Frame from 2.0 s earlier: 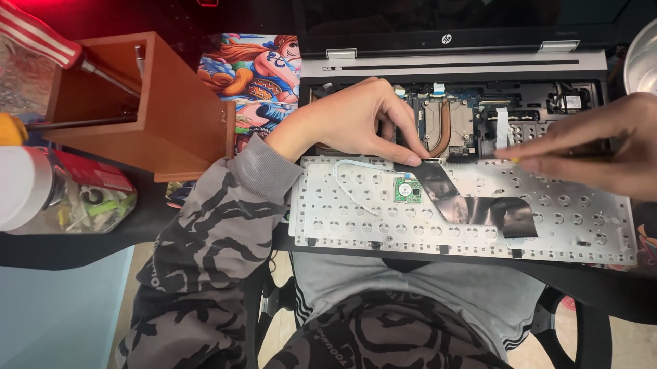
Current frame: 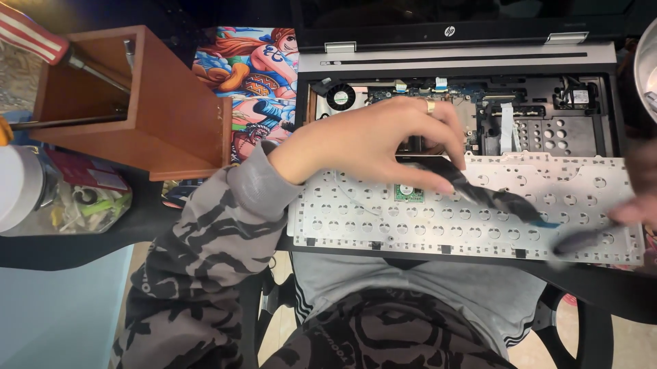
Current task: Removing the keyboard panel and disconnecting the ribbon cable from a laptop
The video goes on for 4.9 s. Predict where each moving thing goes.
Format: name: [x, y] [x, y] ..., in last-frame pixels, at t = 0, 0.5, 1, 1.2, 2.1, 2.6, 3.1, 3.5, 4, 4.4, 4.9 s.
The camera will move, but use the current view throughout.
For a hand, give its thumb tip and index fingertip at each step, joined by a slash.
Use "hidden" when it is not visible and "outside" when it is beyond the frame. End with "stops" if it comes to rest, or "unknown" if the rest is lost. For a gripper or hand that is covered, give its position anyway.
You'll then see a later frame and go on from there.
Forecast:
black and yellow toothbrush: [604, 230] [500, 183] [492, 173] [500, 170] [497, 193] [490, 194] [477, 184] [462, 186] [447, 194] [459, 212] [479, 229]
wide black ribbon cable: [483, 196] [501, 138] [505, 135] [507, 135] [501, 134] stops
left hand: [447, 195]/[459, 175] [443, 160]/[465, 147] stops
right hand: [614, 221]/[609, 223] [517, 198]/[477, 178] [517, 203]/[477, 180] [512, 192]/[478, 168] [515, 215]/[477, 192] [500, 215]/[460, 195] [496, 214]/[459, 189] [473, 209]/[433, 184] [459, 219]/[420, 196] [476, 234]/[433, 214] [489, 247]/[445, 231]

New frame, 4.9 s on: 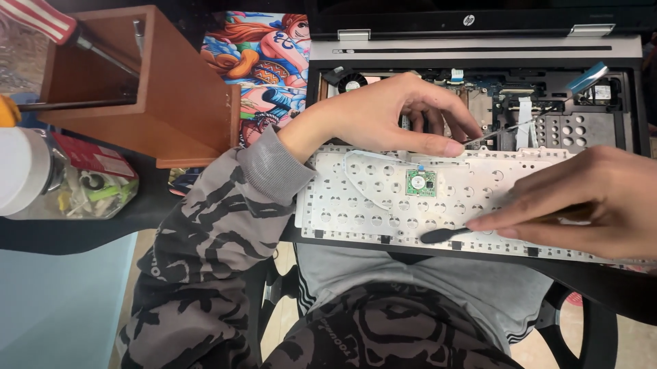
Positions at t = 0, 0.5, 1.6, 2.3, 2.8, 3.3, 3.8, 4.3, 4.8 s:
black and yellow toothbrush: [495, 224] [505, 215] [522, 208] [530, 199] [508, 165] [497, 165] [504, 174] [514, 179] [505, 194]
wide black ribbon cable: [521, 124] [524, 124] [526, 123] [527, 124] [518, 110] [516, 110] [520, 111] [514, 120] [474, 200]
left hand: [458, 152]/[480, 140] [459, 152]/[479, 139] [458, 151]/[479, 139] [460, 151]/[482, 140] [456, 148]/[476, 134] [456, 147]/[476, 133] [456, 148]/[476, 134] [456, 155]/[481, 135] [385, 170]/[372, 153]
right hand: [504, 243]/[460, 226] [525, 232]/[483, 215] [545, 211]/[503, 199] [561, 207]/[512, 191] [515, 185]/[483, 157] [510, 179]/[474, 155] [513, 187]/[477, 165] [534, 200]/[498, 172] [550, 216]/[482, 172]

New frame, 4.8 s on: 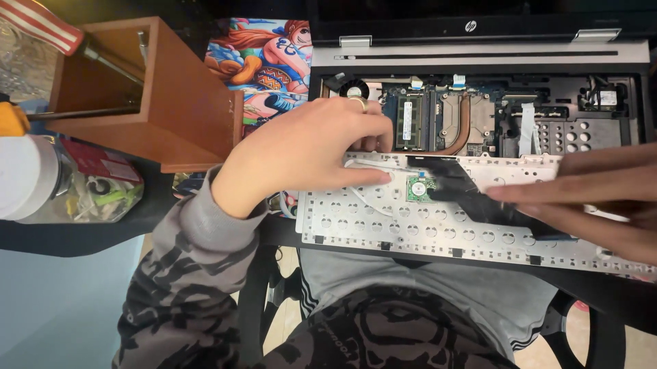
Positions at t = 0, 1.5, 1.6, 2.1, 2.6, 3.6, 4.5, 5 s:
black and yellow toothbrush: [508, 201] [451, 175] [455, 175] [471, 174] [453, 173] [443, 175] [442, 176] [455, 188]
thin white ribbon cable: [349, 167] [341, 175] [343, 175] [343, 176] [346, 188] [365, 139] [350, 130] [354, 133]
left hand: [385, 177]/[372, 160] [357, 163]/[350, 169] [358, 164]/[349, 168] [356, 164]/[352, 170] [356, 181]/[353, 183] [374, 139]/[384, 144] [385, 153]/[375, 145] [381, 164]/[371, 150]
right hand: [554, 224]/[485, 179] [465, 194]/[426, 164] [470, 192]/[430, 165] [484, 195]/[447, 168] [465, 189]/[430, 163] [457, 193]/[422, 171] [456, 199]/[422, 171] [471, 219]/[434, 188]

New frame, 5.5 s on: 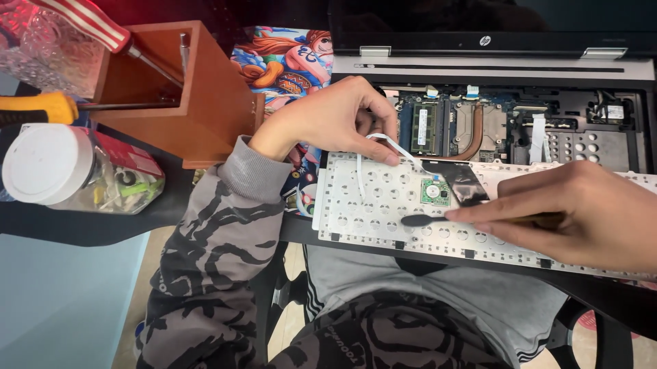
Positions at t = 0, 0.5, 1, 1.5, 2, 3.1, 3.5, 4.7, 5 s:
black and yellow toothbrush: [470, 218] [465, 210] [457, 207] [452, 195] [445, 191] [466, 196] [462, 210] [452, 212] [447, 226]
left hand: [400, 166]/[388, 155] [400, 165]/[387, 153] [398, 160]/[388, 153] [398, 157]/[391, 152] [390, 157]/[389, 145] stops
right hand: [489, 236]/[446, 208] [480, 231]/[441, 203] [473, 221]/[438, 194] [463, 208]/[428, 181] [454, 210]/[423, 184] [481, 219]/[441, 193] [480, 229]/[435, 206] [466, 236]/[423, 209] [461, 238]/[417, 212]

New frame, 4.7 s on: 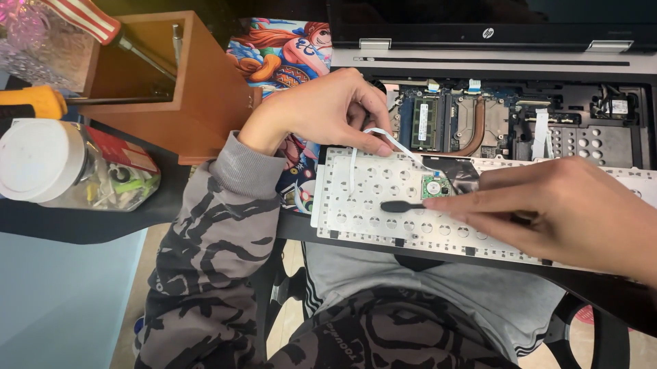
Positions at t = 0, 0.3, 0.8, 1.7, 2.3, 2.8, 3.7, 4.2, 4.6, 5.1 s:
black and yellow toothbrush: [452, 209] [447, 224] [448, 186] [423, 185] [425, 209] [427, 182] [430, 175] [425, 184] [412, 185] [404, 173]
thin white ribbon cable: [372, 129] [370, 129] [374, 125] [385, 108] stops
right hand: [466, 233]/[422, 206] [461, 235]/[417, 209] [459, 206]/[426, 179] [433, 206]/[401, 180] [434, 224]/[398, 195] [431, 200]/[402, 174] [429, 197]/[399, 170] [425, 197]/[397, 171] [414, 196]/[384, 173] [401, 191]/[373, 170]

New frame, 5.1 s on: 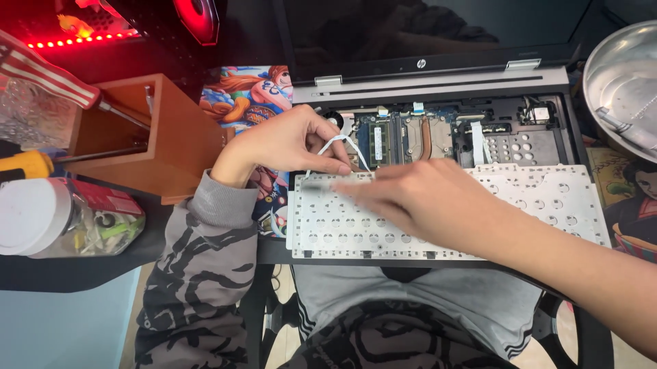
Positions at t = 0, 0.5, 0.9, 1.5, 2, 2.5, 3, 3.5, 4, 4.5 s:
black and yellow toothbrush: [361, 193] [354, 198] [350, 204] [349, 235] [386, 215] [402, 226] [428, 230] [435, 230] [425, 222] [413, 190]
right hand: [359, 209]/[335, 193] [356, 209]/[329, 195] [354, 218]/[321, 206] [360, 245]/[317, 236] [398, 231]/[357, 216] [418, 239]/[376, 229] [449, 241]/[404, 233] [453, 246]/[406, 239] [438, 237]/[397, 225] [423, 213]/[389, 192]

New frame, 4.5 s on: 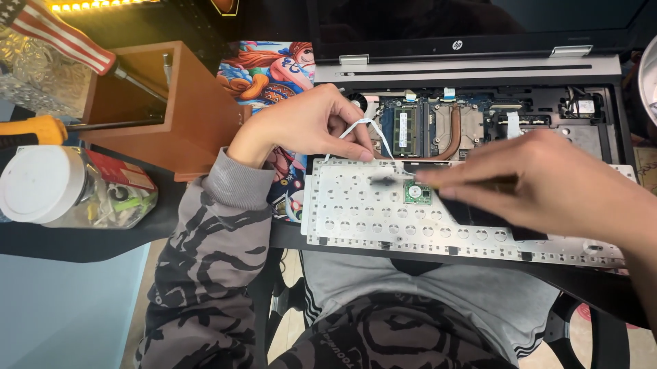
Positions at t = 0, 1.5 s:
black and yellow toothbrush: [441, 181] [414, 175]
right hand: [450, 206]/[414, 181] [422, 191]/[394, 171]

